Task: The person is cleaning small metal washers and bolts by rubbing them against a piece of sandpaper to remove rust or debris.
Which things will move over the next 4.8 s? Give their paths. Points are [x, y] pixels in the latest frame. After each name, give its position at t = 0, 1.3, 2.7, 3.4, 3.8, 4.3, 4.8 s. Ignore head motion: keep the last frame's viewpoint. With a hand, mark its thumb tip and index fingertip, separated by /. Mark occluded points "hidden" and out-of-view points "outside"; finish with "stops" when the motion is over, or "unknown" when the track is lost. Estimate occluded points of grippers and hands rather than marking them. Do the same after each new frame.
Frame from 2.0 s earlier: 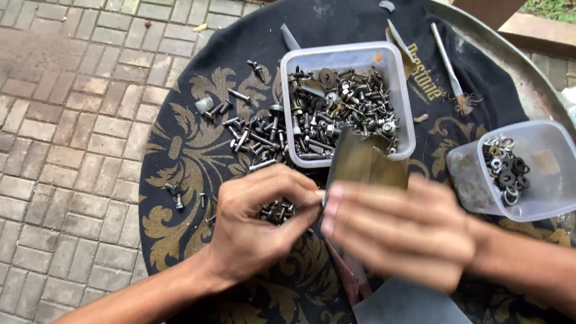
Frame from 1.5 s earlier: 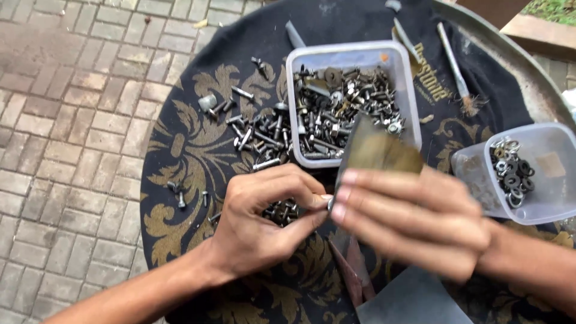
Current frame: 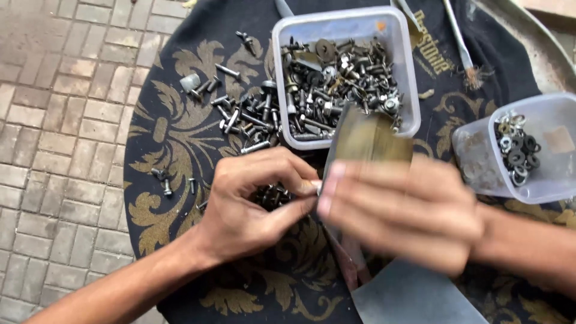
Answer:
folded yellow-brown sandpaper: [367, 151] [381, 140] [365, 171] [375, 145] [372, 163] [379, 159] [393, 144]
small silver round-head bolt: [318, 187] [324, 190] [318, 195] [322, 187] [322, 191] [325, 190] [329, 180]
left hand: [321, 194]/[303, 202] [326, 196]/[306, 205] [323, 199]/[306, 205] [327, 196]/[309, 204] [320, 191]/[317, 196] [324, 191]/[327, 191] [322, 182]/[331, 182]
right hand: [351, 220]/[325, 213] [358, 224]/[331, 210] [364, 227]/[328, 215] [363, 220]/[331, 206] [365, 234]/[329, 214] [362, 240]/[330, 223] [360, 224]/[336, 208]

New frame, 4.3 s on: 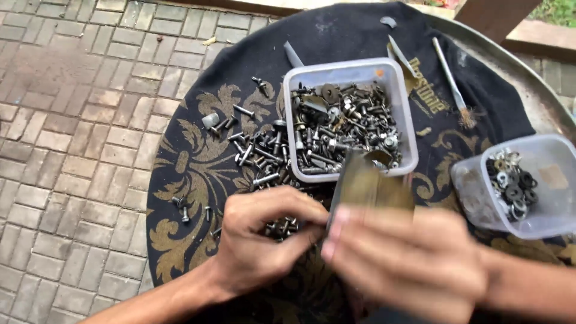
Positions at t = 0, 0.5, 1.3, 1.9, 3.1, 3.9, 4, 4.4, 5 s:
folded yellow-brown sandpaper: [373, 196] [383, 184] [376, 192] [367, 204] [372, 194] [380, 179] [371, 196] [368, 199] [368, 189]
left hand: [325, 223]/[327, 224] [323, 215]/[330, 216] [325, 230]/[325, 225] [320, 225]/[327, 222] [322, 228]/[325, 224] [326, 232]/[324, 230] [328, 234]/[326, 233] [326, 231]/[322, 229] [325, 227]/[318, 229]
right hand: [359, 271]/[330, 254] [355, 256]/[334, 241] [358, 267]/[329, 254] [352, 258]/[327, 248] [352, 255]/[330, 244] [344, 250]/[334, 241] [340, 250]/[331, 238] [345, 254]/[329, 241] [357, 250]/[332, 240]

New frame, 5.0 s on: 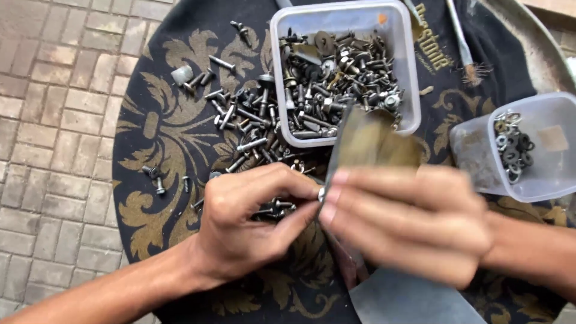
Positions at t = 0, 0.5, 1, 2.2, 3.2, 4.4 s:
folded yellow-brown sandpaper: [373, 155] [386, 155] [503, 163] [379, 179] [381, 178] [370, 188]
small silver round-head bolt: [321, 193] [319, 201] [315, 222] [312, 204] [312, 211] [314, 220]
left hand: [323, 198]/[314, 200] [321, 202]/[318, 203] [317, 225]/[322, 211] [310, 214]/[310, 207] [311, 219]/[306, 217] [317, 229]/[313, 228]
right hand: [358, 222]/[331, 212] [388, 239]/[337, 207] [420, 270]/[367, 242] [334, 263]/[315, 235] [339, 259]/[319, 230] [337, 254]/[318, 237]

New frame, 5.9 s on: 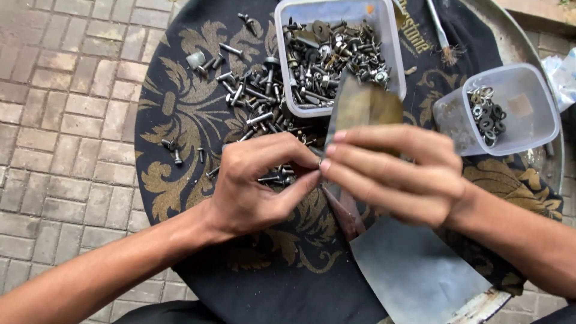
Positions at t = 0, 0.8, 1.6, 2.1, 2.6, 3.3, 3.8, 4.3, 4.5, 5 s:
folded yellow-brown sandpaper: [365, 117] [394, 81] [354, 128] [352, 124] [360, 116] [365, 118] [357, 135] [355, 133] [353, 138] [359, 126]
left hand: [321, 170]/[318, 171] [321, 170]/[318, 171] [317, 161]/[316, 163] [314, 158]/[311, 163] [317, 158]/[311, 164] [319, 162]/[314, 165] [322, 169]/[314, 172] [319, 169]/[313, 172] [322, 170]/[315, 172] [321, 163]/[313, 167]
right hand: [324, 170]/[321, 171] [379, 133]/[344, 127] [324, 165]/[317, 173] [331, 172]/[317, 168] [325, 169]/[316, 166] [334, 178]/[322, 169] [337, 190]/[322, 176] [334, 182]/[321, 177] [330, 184]/[320, 177] [331, 177]/[320, 169]

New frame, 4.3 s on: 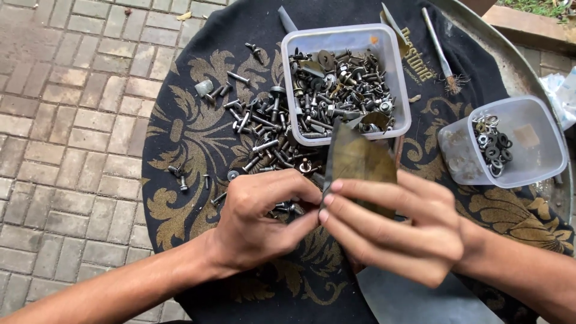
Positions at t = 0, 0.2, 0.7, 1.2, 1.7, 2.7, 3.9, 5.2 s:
folded yellow-brown sandpaper: [361, 169] [359, 174] [365, 162] [359, 178] [363, 166] [363, 162] [356, 160] [369, 181]
small silver round-head bolt: [321, 203] [320, 206] [323, 194] [322, 202] [322, 198] [323, 189] [318, 186] [323, 198]
left hand: [324, 202]/[319, 205] [327, 203]/[320, 205] [326, 196]/[319, 200] [326, 198]/[320, 202] [323, 196]/[318, 200] [319, 187]/[325, 189] [318, 187]/[316, 191] [317, 191]/[326, 196]
right hand: [340, 219]/[326, 213] [336, 221]/[326, 213] [337, 213]/[326, 204] [337, 221]/[324, 213] [337, 216]/[323, 212] [337, 209]/[326, 206] [334, 208]/[322, 204] [353, 241]/[328, 222]

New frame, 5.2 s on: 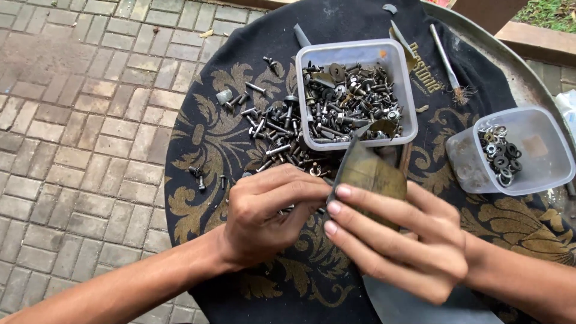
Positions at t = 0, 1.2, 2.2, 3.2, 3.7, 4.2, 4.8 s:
folded yellow-brown sandpaper: [371, 179] [374, 172] [377, 153] [370, 171] [387, 137] [371, 152] [367, 163]
left hand: [324, 190]/[331, 194] [312, 188]/[329, 197] [314, 181]/[329, 191] [313, 187]/[330, 197] [334, 193]/[334, 192] [324, 189]/[320, 192] [329, 194]/[321, 195]
right hand: [355, 234]/[332, 217] [360, 241]/[329, 223] [364, 203]/[335, 201] [354, 227]/[328, 221] [372, 181]/[347, 179] [352, 211]/[325, 202] [353, 199]/[327, 203]

